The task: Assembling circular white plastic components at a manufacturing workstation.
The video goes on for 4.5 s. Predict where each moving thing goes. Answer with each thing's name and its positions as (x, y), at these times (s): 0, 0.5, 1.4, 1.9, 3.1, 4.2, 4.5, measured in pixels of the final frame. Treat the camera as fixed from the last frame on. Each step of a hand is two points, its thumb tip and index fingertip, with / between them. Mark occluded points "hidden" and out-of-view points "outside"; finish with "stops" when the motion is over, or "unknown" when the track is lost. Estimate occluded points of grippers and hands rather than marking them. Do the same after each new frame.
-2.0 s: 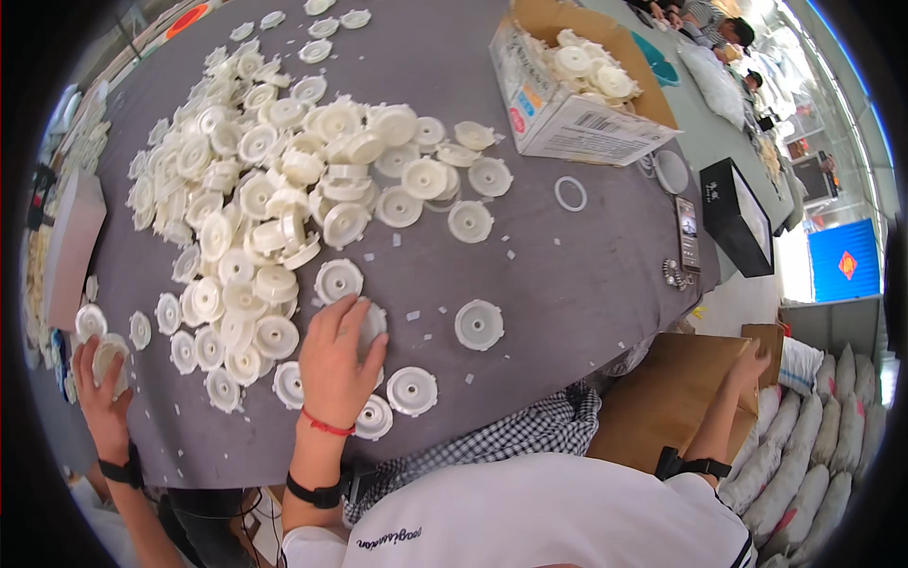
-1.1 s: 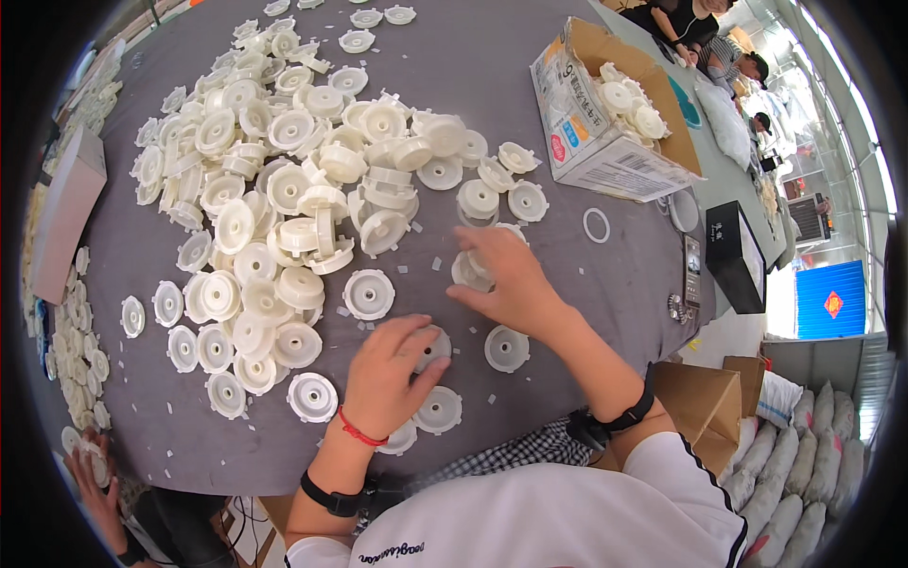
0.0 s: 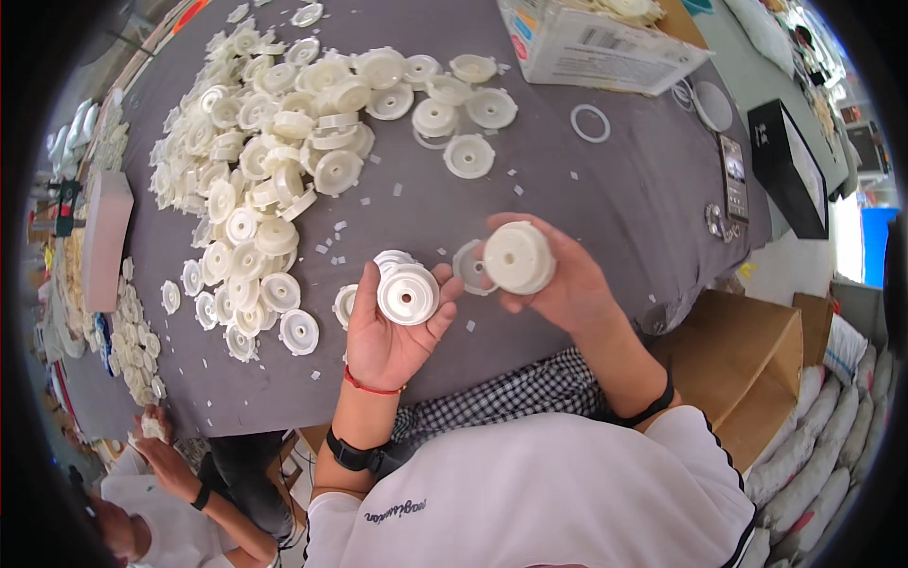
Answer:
white plastic disc: (407, 294) (449, 297) (493, 307) (539, 307) hidden hidden hidden
white plastic disc: (518, 257) (700, 322) hidden hidden hidden hidden hidden
white plastic disc: (491, 108) (491, 108) (491, 108) (491, 108) (491, 108) (537, 193) (499, 128)
white plastic disc: (468, 155) (468, 155) (468, 155) (468, 155) (468, 155) (541, 242) (531, 220)
white plastic disc: hidden hidden hidden hidden hidden (391, 80) (381, 103)
white plastic disc: hidden hidden hidden hidden hidden (399, 178) (345, 240)
left hand: (360, 267)/(417, 259) (407, 260)/(468, 256) (450, 292)/(491, 270) (488, 337)/(474, 251) (481, 314)/(476, 272) (425, 212)/(431, 171) (423, 77)/(408, 45)
right hand: (556, 223)/(495, 220) (726, 316)/(706, 308) (462, 340)/(498, 239) (492, 321)/(497, 266) (726, 345)/(706, 348) (504, 237)/(495, 176) (479, 138)/(491, 79)

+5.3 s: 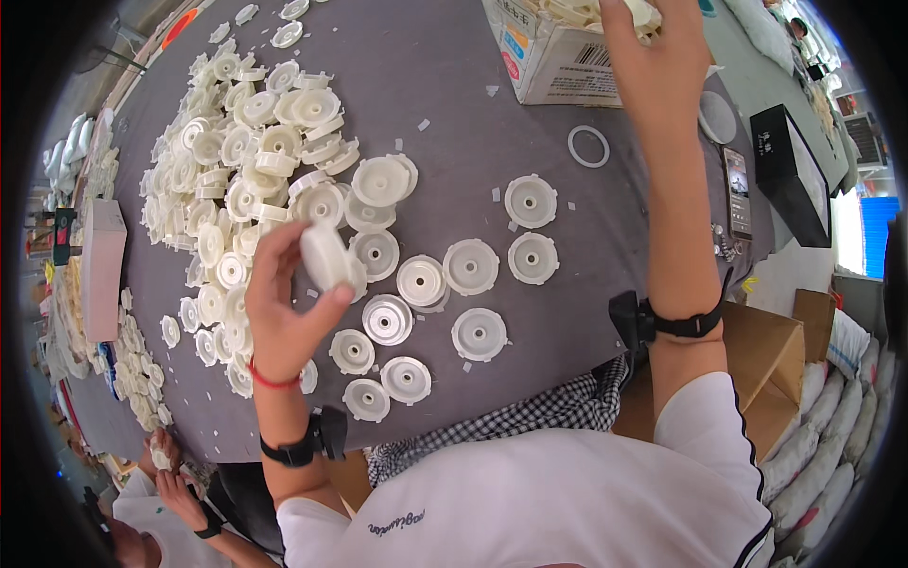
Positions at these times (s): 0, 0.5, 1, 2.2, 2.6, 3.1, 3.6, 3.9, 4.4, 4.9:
white plastic disc: (531, 202) (503, 203) (458, 239) stops
white plastic disc: (421, 280) (421, 280) (421, 275) (428, 280) (440, 289) (462, 313) (464, 328) (461, 339) (592, 290) hidden
white plastic disc: (328, 260) (364, 355) (345, 348) (378, 310) (382, 360) (392, 361) (429, 360) (437, 362) (441, 428) (431, 379)
left hand: (353, 296)/(318, 236) (384, 374)/(345, 334) (364, 364)/(329, 328) (415, 345)/(364, 275) (436, 374)/(379, 314) (435, 380)/(395, 326) (413, 378)/(429, 357) (415, 387)/(433, 351) (405, 436)/(454, 388) (396, 390)/(420, 385)
right hand: (603, 15)/outside (501, 223)/(503, 167) (429, 287)/(408, 244) (440, 262)/(405, 265) (449, 293)/(423, 276) (479, 300)/(441, 296) (473, 300)/(453, 302) (457, 323)/(440, 310) (586, 301)/(583, 280) (777, 352)/(789, 361)

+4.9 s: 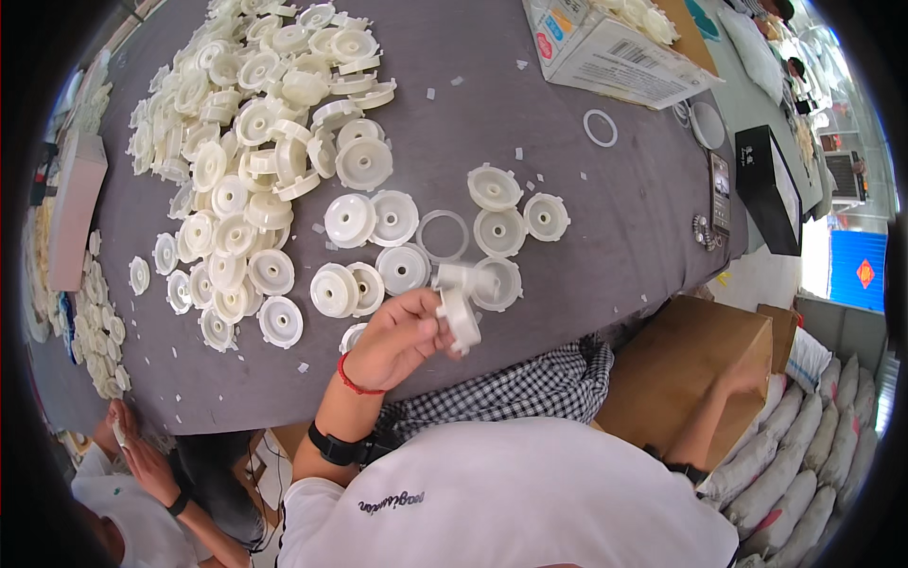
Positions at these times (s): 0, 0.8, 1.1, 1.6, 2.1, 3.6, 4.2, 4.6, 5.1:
white plastic disc: (497, 283) (450, 304) (492, 268) (508, 293) stops
white plastic disc: (494, 187) (494, 187) (494, 187) (481, 183) (567, 209) (361, 406) hidden hidden hidden
white plastic disc: (545, 216) (545, 216) (545, 216) (545, 216) (545, 216) (545, 216) (549, 199) (762, 233) (709, 219)
white plastic disc: (349, 220) (349, 220) (349, 220) (349, 220) (323, 222) (335, 372) hidden hidden hidden
left hand: (418, 326)/(441, 325) (400, 288)/(392, 257) (351, 298)/(328, 263) (352, 273)/(321, 228) (340, 230)/(323, 193) (317, 404)/(336, 328) (350, 428)/(340, 394) (411, 342)/(370, 281) (415, 326)/(379, 272)
right hand: (748, 339)/(759, 349) (437, 334)/(434, 272) (471, 294)/(495, 229) (480, 201)/(481, 154) (551, 218)/(586, 166) (416, 429)/(372, 347) (561, 204)/(552, 171) (769, 232)/(773, 221) (713, 214)/(708, 204)

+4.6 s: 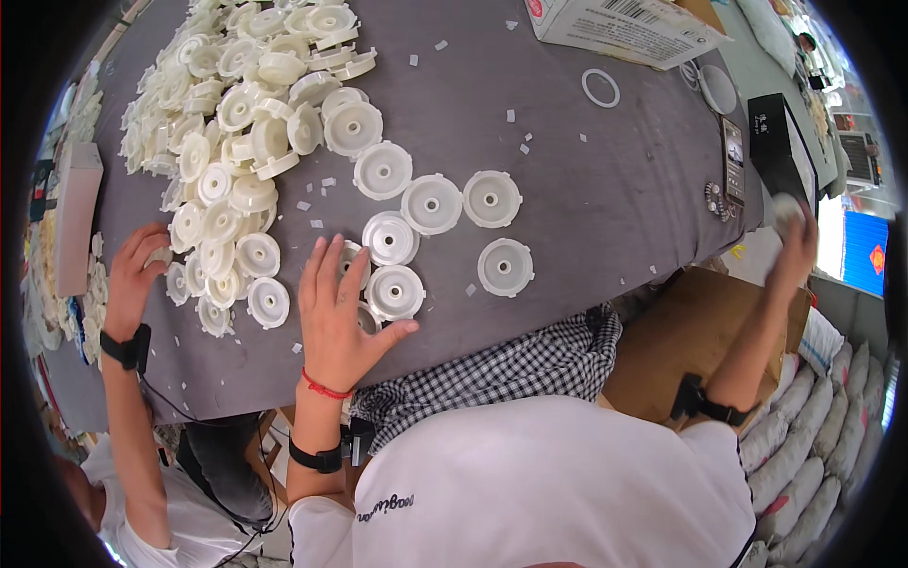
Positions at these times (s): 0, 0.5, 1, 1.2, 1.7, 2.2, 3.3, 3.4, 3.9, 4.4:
white plastic disc: (505, 267) (505, 267) (505, 267) (505, 267) (505, 267) (503, 208) (486, 244) (477, 276) (487, 272) (523, 231)
white plastic disc: (787, 213) (728, 194) hidden hidden hidden hidden hidden hidden hidden hidden
white plastic disc: (491, 199) (491, 199) (491, 199) (491, 199) (491, 199) (502, 199) (448, 242) (447, 270) (471, 270) (492, 248)
white plastic disc: (352, 264) (352, 264) (368, 251) (355, 263) (366, 318) (408, 281) (392, 265) (384, 268) (422, 265) (438, 259)
white plastic disc: (394, 293) (394, 293) (394, 293) (394, 293) (394, 293) (422, 269) (421, 257) (416, 268) (449, 267) (464, 254)
left hand: (407, 318)/(362, 255) (410, 301)/(370, 245) (370, 261)/(348, 228) (338, 261)/(323, 233) (359, 321)/(357, 292) (431, 300)/(411, 245) (410, 287)/(395, 211) (405, 273)/(398, 214) (422, 275)/(424, 219) (391, 255)/(438, 211)
right hand: (795, 214)/(799, 201) (736, 188)/(730, 177) (778, 278)/(785, 271) (774, 378)/(774, 392) (528, 273)/(529, 229) (483, 226)/(488, 179) (461, 280)/(461, 200) (453, 302)/(450, 221) (442, 302)/(476, 205) (483, 270)/(506, 171)

